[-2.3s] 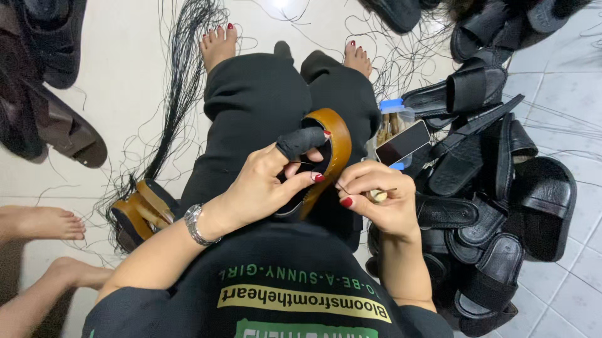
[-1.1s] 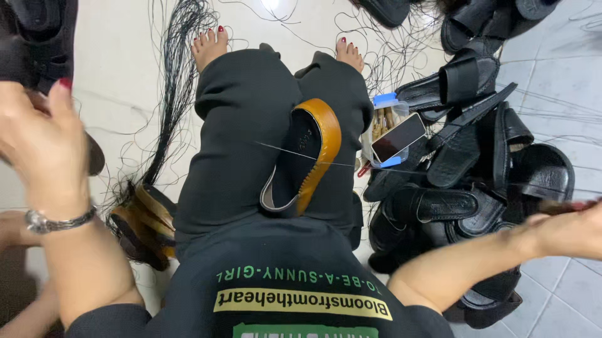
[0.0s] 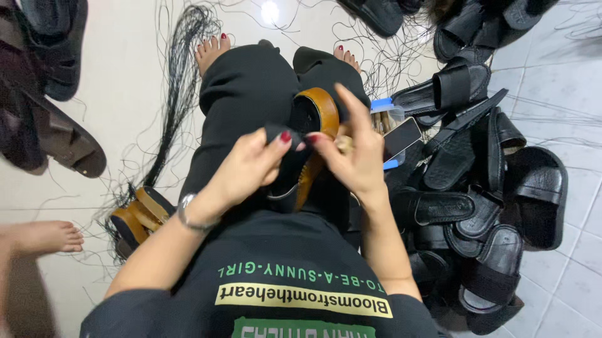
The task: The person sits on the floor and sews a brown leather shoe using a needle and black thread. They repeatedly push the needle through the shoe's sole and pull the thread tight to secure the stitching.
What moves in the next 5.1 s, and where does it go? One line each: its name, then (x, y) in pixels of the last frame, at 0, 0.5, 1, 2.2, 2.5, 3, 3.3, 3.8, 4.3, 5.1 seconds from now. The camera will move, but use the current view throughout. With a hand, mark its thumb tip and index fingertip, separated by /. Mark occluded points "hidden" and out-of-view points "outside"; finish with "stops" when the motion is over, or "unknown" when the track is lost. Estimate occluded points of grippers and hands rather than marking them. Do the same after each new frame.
tan-soled leather sandal: (307, 148) (297, 146) (303, 144) (310, 134) (308, 132) (306, 131) (306, 131) (306, 131) (303, 134) (313, 133)
wooden-handled stitching awl: (342, 144) (314, 156) (326, 222) (349, 170) (344, 166) (334, 160) (332, 165) (340, 176) (372, 200) (378, 173)
black sewing thread: (303, 146) (283, 176) (262, 184) hidden hidden (294, 152) (297, 154) (305, 163) (331, 173) (334, 165)
left hand: (292, 138)/(286, 153) (279, 196)/(271, 185) (224, 160)/(222, 150) (307, 168)/(300, 119) (304, 166)/(292, 123) (292, 167)/(272, 168) (284, 179)/(298, 171) (288, 165)/(289, 154) (297, 170)/(297, 147) (311, 162)/(307, 140)
right hand: (316, 133)/(338, 96) (299, 143)/(315, 102) (309, 216)/(312, 209) (345, 188)/(328, 148) (337, 174)/(321, 147) (325, 171)/(324, 156) (325, 169)/(324, 157) (342, 188)/(326, 165) (366, 211)/(351, 180) (345, 176)/(348, 178)

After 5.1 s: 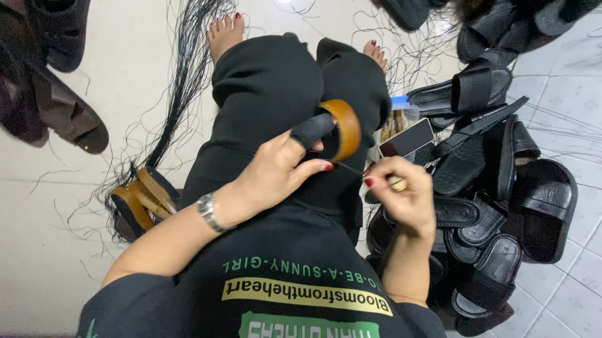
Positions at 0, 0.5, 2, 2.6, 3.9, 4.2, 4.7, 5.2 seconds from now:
wooden-handled stitching awl: (395, 183) (348, 200) (365, 178) (324, 277) (362, 172) (354, 169) (351, 167) (396, 204)
black sewing thread: (349, 170) (314, 169) (327, 161) (303, 216) hidden hidden (313, 154) (356, 176)
left hand: (328, 166)/(325, 143) (290, 176)/(284, 172) (317, 149)/(277, 152) (292, 181)/(277, 163) (329, 174)/(302, 134) (326, 174)/(296, 136) (308, 182)/(321, 168) (319, 168)/(330, 141)
right hand: (360, 182)/(362, 184) (342, 172)/(337, 170) (336, 161)/(339, 167) (320, 273)/(299, 255) (352, 189)/(340, 150) (343, 180)/(337, 152) (352, 176)/(343, 162) (402, 219)/(384, 184)

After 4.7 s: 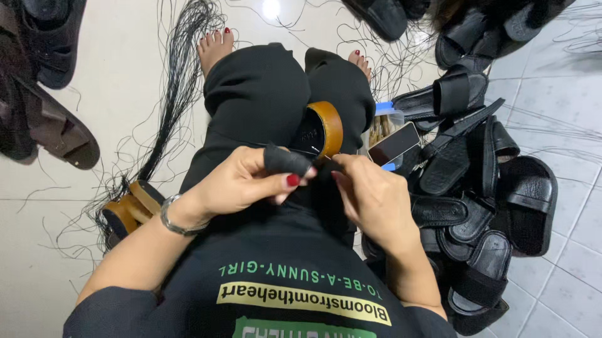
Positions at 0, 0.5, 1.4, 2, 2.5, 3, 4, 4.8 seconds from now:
tan-soled leather sandal: (319, 136) (322, 136) (326, 135) (313, 142) (313, 142) (300, 140) (307, 135) (307, 135)
wooden-handled stitching awl: (340, 165) (384, 198) (392, 176) (316, 197) (540, 211) (327, 143) (343, 179) (354, 213)
black sewing thread: (303, 153) (345, 172) (351, 168) (288, 173) (318, 155) (282, 140) (312, 162) (244, 137)
left hand: (300, 179)/(311, 166) (310, 167)/(318, 141) (326, 161)/(322, 133) (291, 192)/(295, 181) (75, 78)/(49, 77) (285, 192)/(278, 192) (303, 152)/(274, 160) (136, 110)/(141, 103)
right hand: (341, 174)/(332, 161) (391, 212)/(371, 179) (363, 178)/(365, 180) (298, 173)/(295, 163) (586, 202)/(597, 202) (314, 130)/(318, 97) (318, 165)/(317, 169) (345, 222)/(328, 203)

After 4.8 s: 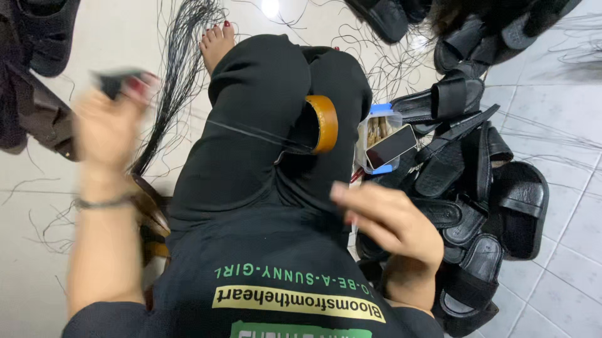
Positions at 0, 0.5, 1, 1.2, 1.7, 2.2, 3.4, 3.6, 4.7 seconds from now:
wooden-handled stitching awl: (359, 211) (357, 170) (355, 175) (352, 172) (346, 168) (384, 201) (355, 176) (347, 173) (343, 172)
black sewing thread: (245, 132) (286, 144) (296, 146) (300, 147) (313, 149) (312, 160) (226, 140) (226, 140) (307, 159)
left hand: (136, 98)/(141, 91) (272, 143)/(235, 132) (314, 162)/(303, 126) (311, 161)/(307, 119) (312, 168)/(296, 135) (296, 169)/(282, 169) (297, 176)/(286, 179) (294, 175)/(283, 180) (297, 191)/(300, 186)
right hand: (349, 220)/(334, 199) (347, 181)/(332, 151) (350, 193)/(335, 151) (342, 184)/(332, 149) (333, 172)/(332, 154) (382, 217)/(365, 183) (351, 184)/(330, 161) (343, 181)/(324, 161) (333, 175)/(332, 162)

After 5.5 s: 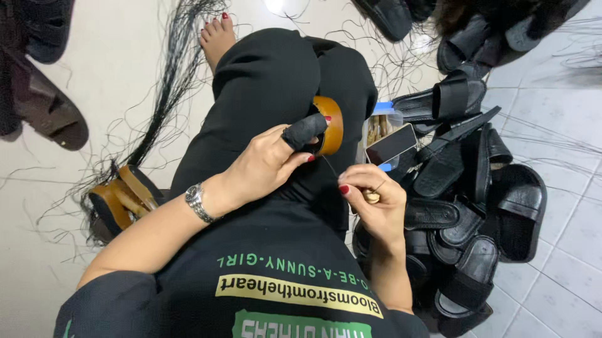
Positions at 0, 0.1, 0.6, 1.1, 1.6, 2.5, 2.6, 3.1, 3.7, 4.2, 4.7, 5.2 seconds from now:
wooden-handled stitching awl: (373, 195) (371, 192) (383, 185) (327, 197) (470, 206) (326, 223) (318, 254) (360, 171) (356, 170) (348, 168) (358, 176) (361, 169)
black sewing thread: (331, 167) (332, 169) (342, 168) (303, 167) (325, 157) (305, 186) (298, 216) (256, 145) hidden hidden hidden hidden
left hand: (308, 155)/(311, 137) (311, 154)/(313, 137) (317, 157)/(313, 143) (294, 172)/(294, 162) (226, 135)/(229, 141) (312, 178)/(283, 178) (315, 184)/(285, 184) (101, 61)/(79, 61) (326, 153)/(291, 137) (324, 155)/(288, 133) (321, 163)/(289, 133) (319, 163)/(290, 137)
right hand: (339, 188)/(340, 182) (336, 190)/(341, 183) (352, 184)/(355, 187) (313, 174)/(312, 172) (482, 196)/(493, 188) (308, 222)/(300, 215) (314, 267)/(293, 246) (354, 182)/(335, 155) (353, 191)/(337, 148) (340, 174)/(331, 148) (348, 182)/(337, 154) (355, 179)/(339, 155)

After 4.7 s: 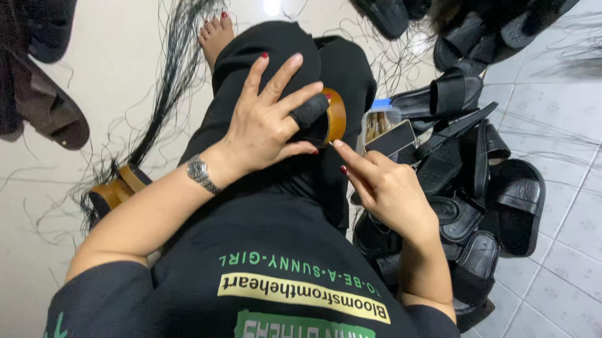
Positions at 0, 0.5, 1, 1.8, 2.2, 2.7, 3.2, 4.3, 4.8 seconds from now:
tan-soled leather sandal: (325, 121) (326, 122) (320, 116) (316, 128) (316, 128) (316, 129) (313, 130) stops
wooden-handled stitching awl: (357, 165) (361, 158) (344, 149) (339, 167) (333, 164) (350, 189) (347, 193) (474, 203) (343, 185)
black sewing thread: hidden hidden hidden (304, 157) (309, 154) (322, 165) (313, 163) (273, 135) (314, 165)
left hand: (321, 154)/(289, 124) (319, 154)/(290, 128) (315, 146)/(290, 121) (291, 166)/(278, 162) (298, 160)/(296, 157) (309, 157)/(308, 137) (311, 158)/(309, 135) (123, 77)/(94, 83) (302, 157)/(277, 162)
right hand: (348, 171)/(336, 143) (355, 168)/(339, 145) (337, 156)/(330, 139) (330, 173)/(334, 162) (333, 172)/(326, 160) (325, 192)/(325, 178) (325, 185)/(328, 165) (504, 203)/(502, 207) (314, 178)/(324, 162)

